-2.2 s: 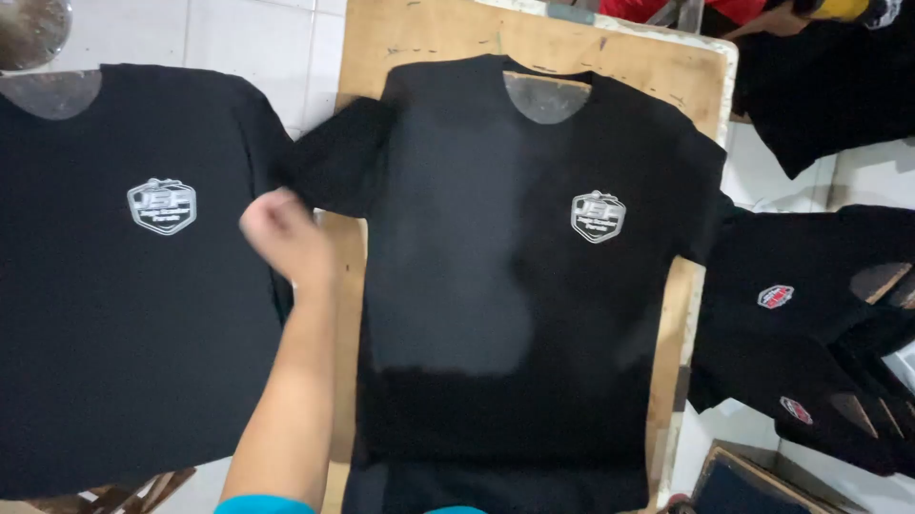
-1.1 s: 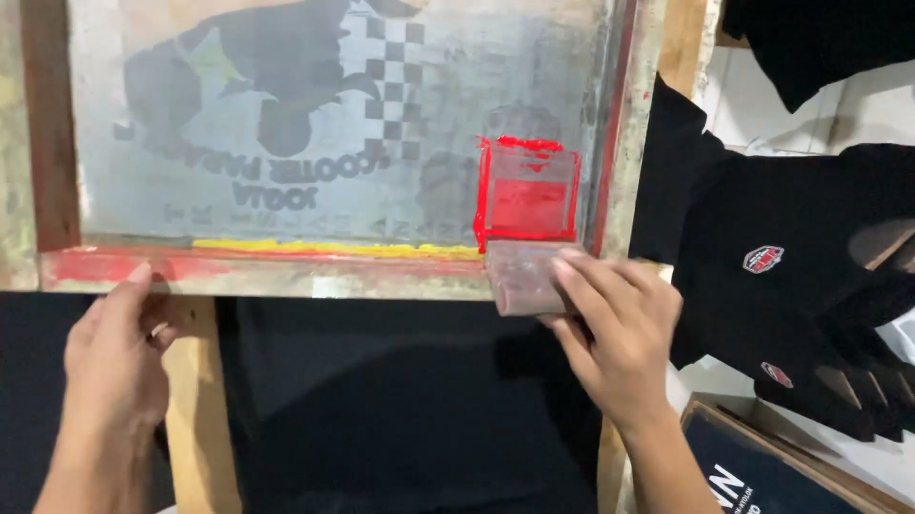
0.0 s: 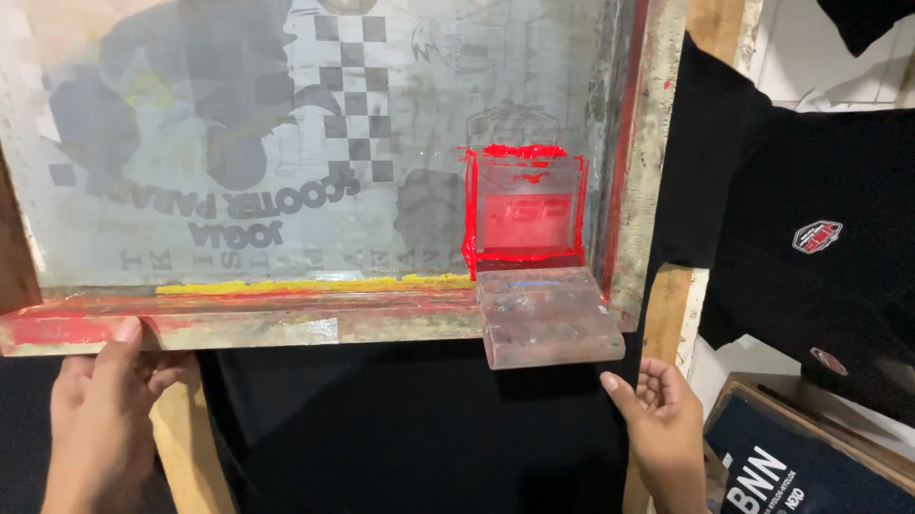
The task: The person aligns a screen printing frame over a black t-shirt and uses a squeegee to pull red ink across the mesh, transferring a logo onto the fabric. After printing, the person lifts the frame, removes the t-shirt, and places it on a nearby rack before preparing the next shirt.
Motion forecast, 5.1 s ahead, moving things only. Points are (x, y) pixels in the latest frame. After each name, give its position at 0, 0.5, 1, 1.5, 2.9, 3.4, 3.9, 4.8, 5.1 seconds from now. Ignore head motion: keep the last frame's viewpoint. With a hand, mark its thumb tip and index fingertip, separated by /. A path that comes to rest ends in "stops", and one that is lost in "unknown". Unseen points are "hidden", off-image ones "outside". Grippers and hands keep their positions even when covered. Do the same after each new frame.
left hand: (127, 324)/(146, 333) (122, 320)/(133, 362) (116, 315)/(145, 347) (116, 315)/(133, 363) (267, 394)/(214, 414) (269, 400)/(216, 420) (269, 402)/(205, 421) (272, 399)/(203, 419) (271, 401)/(194, 409)
right hand: (607, 376)/(625, 362) (605, 372)/(626, 363) (602, 376)/(627, 380) (603, 376)/(630, 383) (594, 372)/(643, 385) stops

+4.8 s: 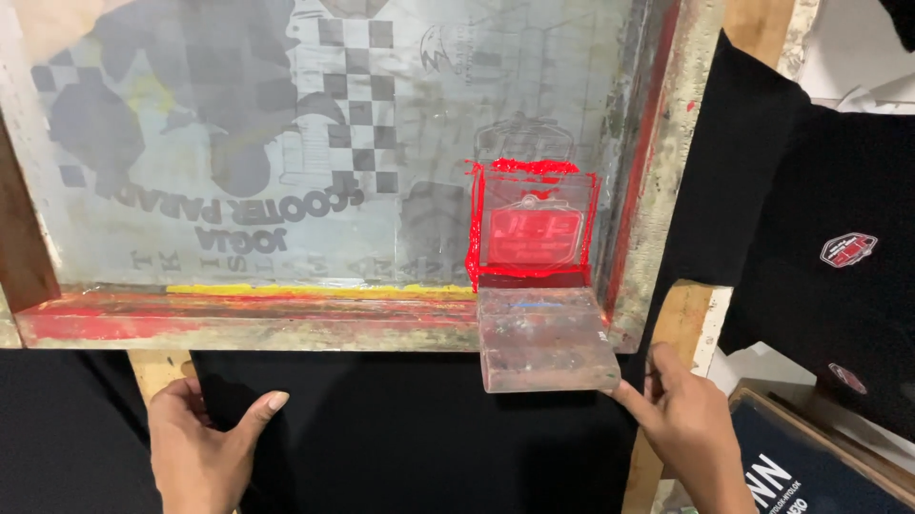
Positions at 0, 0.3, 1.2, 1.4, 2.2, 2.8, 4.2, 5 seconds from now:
left hand: (282, 391)/(217, 407) (281, 394)/(208, 396) (277, 394)/(207, 398) (275, 395)/(200, 396) (278, 394)/(208, 397) (279, 391)/(212, 399) (481, 356)/(432, 227) (478, 358)/(431, 230)

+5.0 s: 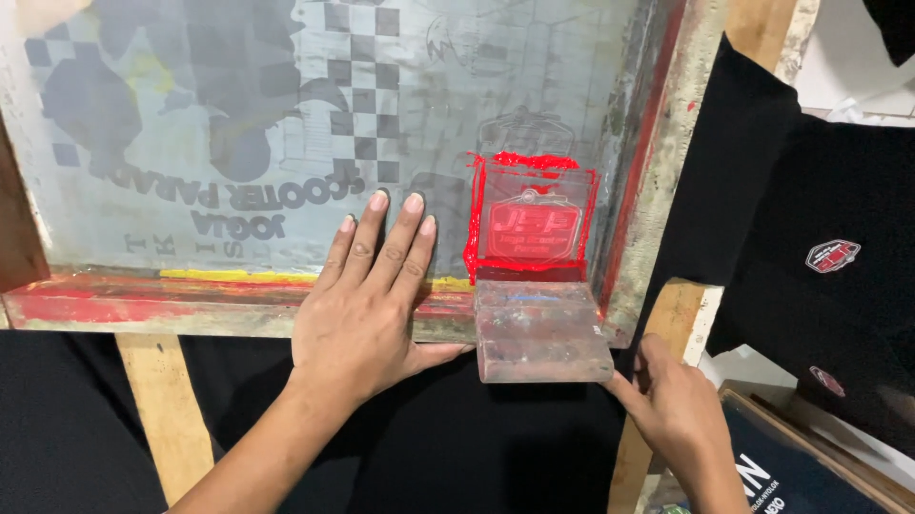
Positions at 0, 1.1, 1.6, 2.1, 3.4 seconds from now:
black logo t-shirt on a board: (429, 397) (453, 397) (445, 393) (452, 393) (431, 397)
left hand: (473, 351)/(430, 222) (482, 347)/(437, 222) (484, 345)/(439, 220) stops
right hand: (605, 372)/(643, 383) (741, 82)/(744, 37) (719, 68)/(733, 52) (725, 61)/(728, 50) (540, 478)/(547, 440)

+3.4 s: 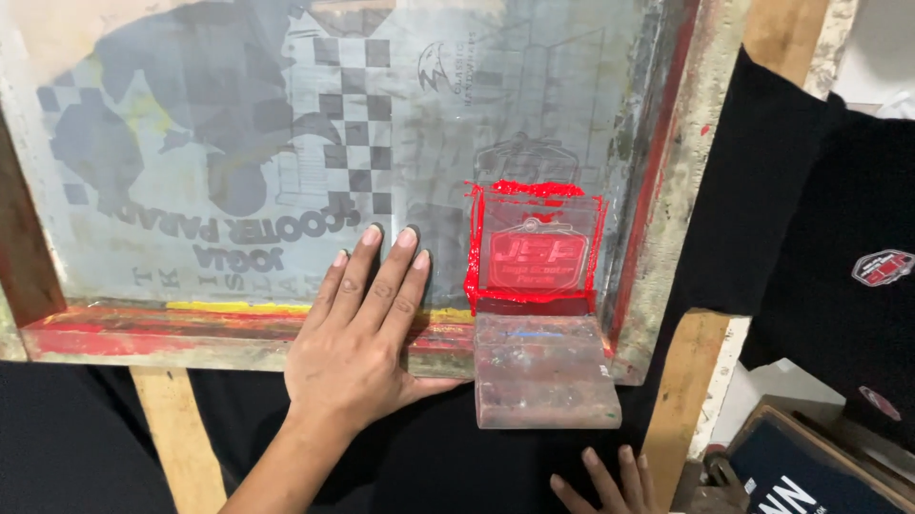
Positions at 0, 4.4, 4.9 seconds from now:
wooden screen printing frame: (350, 164) (346, 148) (338, 139)
black logo t-shirt on a board: (436, 421) (427, 400) (425, 429)
left hand: (479, 377)/(426, 255) (308, 445)/(237, 441) (400, 284)/(363, 231)
right hand: (548, 510)/(555, 471) outside/(548, 469) (563, 489)/(607, 453)

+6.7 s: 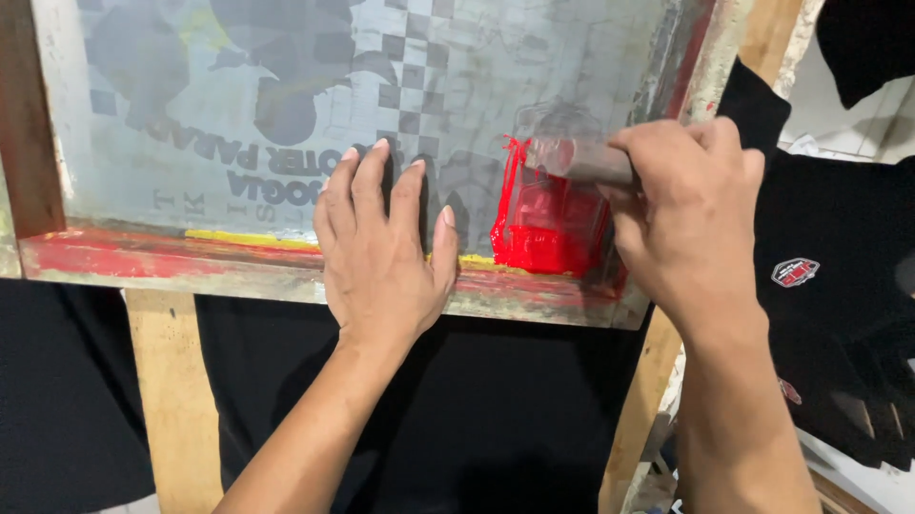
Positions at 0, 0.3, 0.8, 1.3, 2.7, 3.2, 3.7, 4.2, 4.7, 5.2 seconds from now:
wooden screen printing frame: (360, 126) (362, 121) (351, 109) (334, 84) (411, 8) (487, 88) (564, 168) stops
small translucent squeegee: (586, 160) (572, 219) (554, 296) (560, 276) stops
black logo t-shirt on a board: (443, 368) (443, 368) (443, 368) (428, 336) (563, 454) outside outside outside outside outside
left hand: (442, 211)/(418, 168) (442, 211)/(420, 168) (443, 230)/(437, 198) (420, 305)/(394, 268) (425, 272)/(375, 253) unknown
right hand: (624, 191)/(612, 156) (614, 248)/(597, 214) (554, 359)/(589, 301) (592, 437)/(618, 398) outside outside outside outside outside outside

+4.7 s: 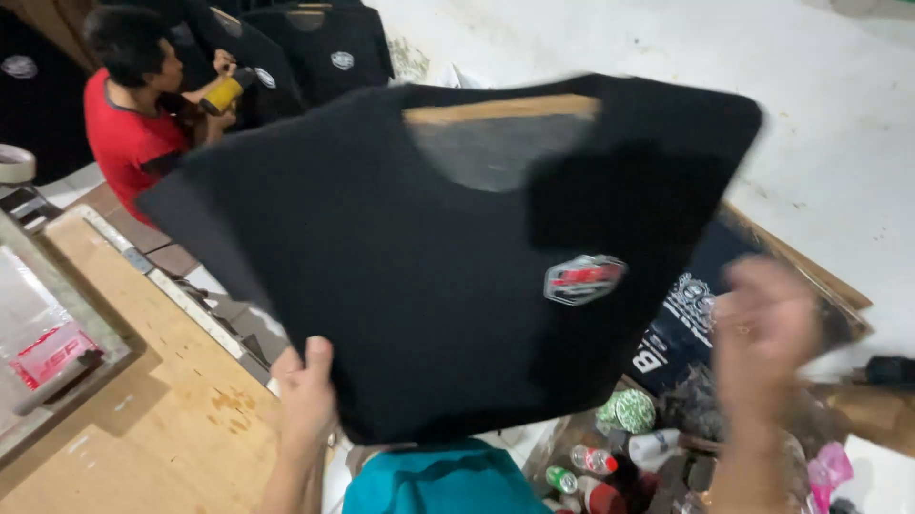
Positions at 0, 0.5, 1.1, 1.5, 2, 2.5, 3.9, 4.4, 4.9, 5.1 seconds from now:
black logo t-shirt on a board: (450, 271) (615, 317) (424, 303) (348, 248) (351, 217) (353, 209) (363, 201) stops
left hand: (319, 334)/(329, 342) (472, 341)/(461, 353) (239, 329)/(206, 327) (234, 329)/(188, 336) (232, 326)/(189, 332) (222, 311)/(186, 320) stops
right hand: (719, 300)/(743, 305) (724, 298)/(720, 301) (472, 308)/(486, 306) (390, 249)/(405, 255) (374, 206)/(382, 211) (371, 199)/(375, 202) (380, 182)/(384, 188) stops

